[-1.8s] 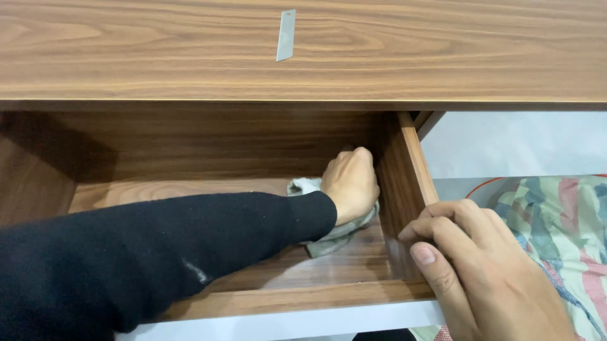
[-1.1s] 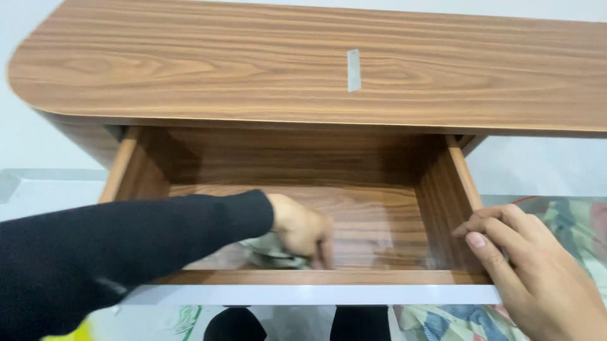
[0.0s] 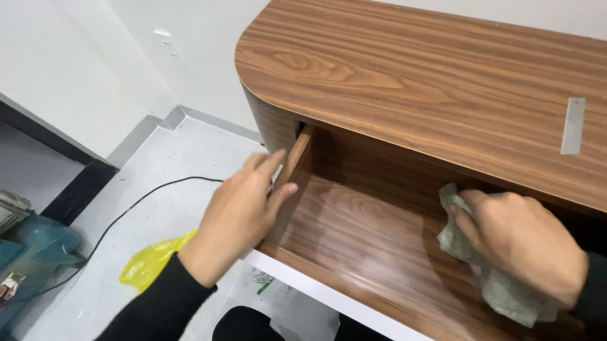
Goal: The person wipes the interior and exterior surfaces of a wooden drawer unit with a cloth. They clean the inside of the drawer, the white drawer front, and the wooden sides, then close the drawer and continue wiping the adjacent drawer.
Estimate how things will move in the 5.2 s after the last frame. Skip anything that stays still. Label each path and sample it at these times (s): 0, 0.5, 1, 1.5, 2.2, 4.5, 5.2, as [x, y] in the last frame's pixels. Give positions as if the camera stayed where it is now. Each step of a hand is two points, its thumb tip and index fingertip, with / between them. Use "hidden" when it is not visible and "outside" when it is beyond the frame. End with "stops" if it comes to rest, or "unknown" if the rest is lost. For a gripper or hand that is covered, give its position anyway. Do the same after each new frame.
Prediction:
grey-green cloth: [488, 265] [370, 173] [343, 219] [347, 194] [264, 206] outside outside
wooden drawer with white front: [408, 251] [408, 251] [408, 251] [408, 251] [408, 251] [440, 191] [417, 189]
left hand: [294, 182]/[286, 158] [285, 186]/[276, 167] [285, 177]/[277, 166] [258, 200]/[247, 173] [224, 227]/[218, 189] [444, 203]/[435, 129] [541, 320]/[580, 306]
right hand: [450, 212]/[464, 214] [327, 178]/[333, 179] [296, 257]/[298, 259] [354, 157]/[353, 150] [279, 231]/[253, 230] outside outside

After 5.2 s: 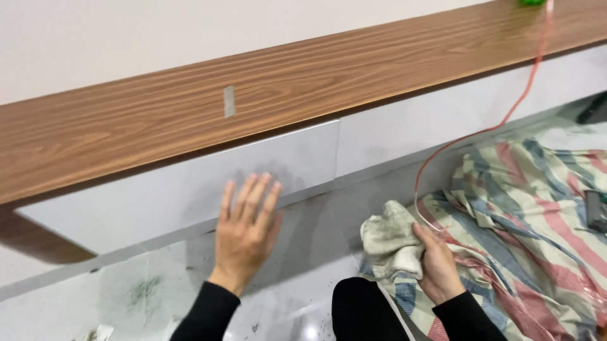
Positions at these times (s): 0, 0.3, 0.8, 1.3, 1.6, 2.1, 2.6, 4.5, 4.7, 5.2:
grey-green cloth: [393, 242] [432, 252] [402, 227] [375, 199] [412, 200] [417, 186] [467, 223] outside outside outside
wooden drawer with white front: [436, 121] [436, 121] [436, 121] [436, 121] [436, 121] [432, 127] [463, 144] stops
left hand: [280, 207]/[273, 183] [328, 190]/[333, 188] [328, 162]/[339, 177] [334, 160]/[320, 174] [336, 158]/[326, 182] [326, 162]/[336, 178] [353, 223]/[359, 224] [514, 86]/[507, 85] [550, 88]/[546, 93] [559, 88]/[556, 99]
right hand: [414, 224]/[404, 222] [455, 236]/[445, 231] [407, 189]/[398, 189] [382, 166]/[370, 167] [420, 151]/[409, 167] [427, 145]/[417, 163] [481, 180]/[453, 197] [603, 98]/[584, 102] outside/[604, 117] outside

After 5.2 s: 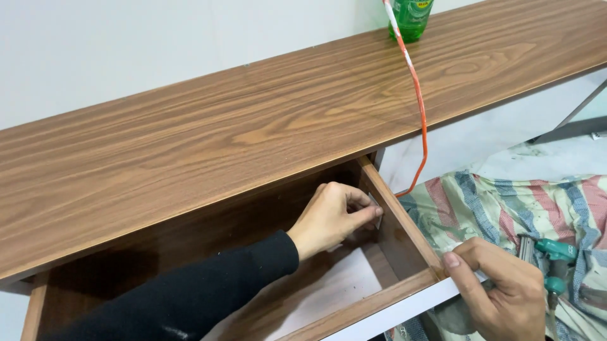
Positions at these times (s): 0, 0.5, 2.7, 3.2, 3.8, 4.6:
grey-green cloth: [460, 314] [450, 316] hidden outside outside outside
white paper sticker: [376, 210] [374, 204] outside outside outside outside
left hand: [381, 209]/[375, 226] [375, 214]/[377, 218] outside outside outside outside
right hand: [449, 253]/[453, 276] [451, 252]/[454, 278] [406, 227]/[421, 249] outside outside outside

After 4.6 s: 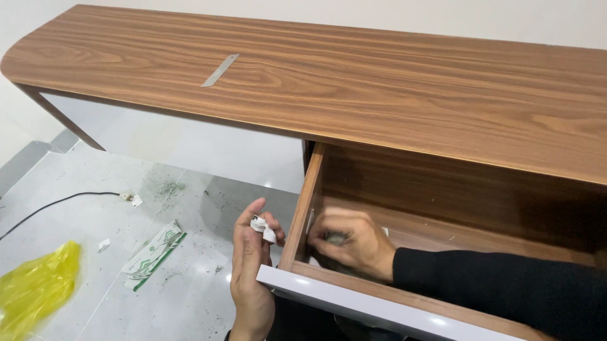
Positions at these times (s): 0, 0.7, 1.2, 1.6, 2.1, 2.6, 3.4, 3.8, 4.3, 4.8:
grey-green cloth: [346, 258] [353, 257] [406, 261] [398, 226] [388, 233] [401, 257] [382, 259] [386, 242] [361, 247] [415, 227]
white paper sticker: [263, 228] [249, 216] [255, 205] [304, 183] [317, 175] [316, 189] [301, 182] [301, 181] [333, 168] [258, 180]
white paper sticker: [311, 221] [310, 227] [335, 253] [329, 182] [325, 176] [321, 193] [304, 184] [304, 183] [335, 169] [257, 181]
left hand: [248, 230]/[264, 203] [240, 231]/[247, 221] [244, 225]/[246, 219] [297, 202]/[300, 177] [306, 223]/[314, 183] [322, 223]/[333, 199] [311, 199]/[292, 172] [305, 211]/[270, 131] [324, 203]/[329, 179] [228, 191]/[248, 199]
right hand: [311, 243]/[314, 242] [320, 221]/[324, 225] [349, 250]/[358, 251] [349, 175]/[359, 185] [325, 174]/[339, 178] [320, 183]/[328, 196] [310, 211]/[298, 193] [320, 186]/[320, 190] [326, 188]/[333, 182] [338, 187]/[353, 168]

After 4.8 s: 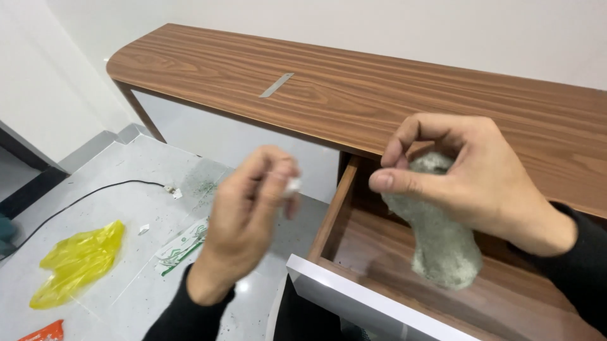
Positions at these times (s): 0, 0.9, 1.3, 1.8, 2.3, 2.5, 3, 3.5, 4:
grey-green cloth: [438, 227] [428, 179] [382, 200] [447, 164] [536, 268] outside [509, 320] [374, 208] [428, 218]
white paper sticker: [293, 185] [199, 206] stops
white paper sticker: [293, 185] [199, 206] stops
left hand: [284, 173]/[297, 184] [115, 289]/[135, 247] [339, 223]/[305, 109] [464, 138]/[448, 129] outside/[507, 322] [390, 285]/[395, 242] [382, 272]/[382, 245] [389, 277]/[388, 264] [351, 216]/[361, 194]
right hand: [373, 184]/[388, 171] [426, 167]/[396, 79] [437, 189]/[367, 98] [531, 146]/[532, 186] [556, 240]/[523, 260] outside/[602, 280] [527, 324]/[544, 294] [375, 225]/[364, 205] [425, 199]/[403, 201]

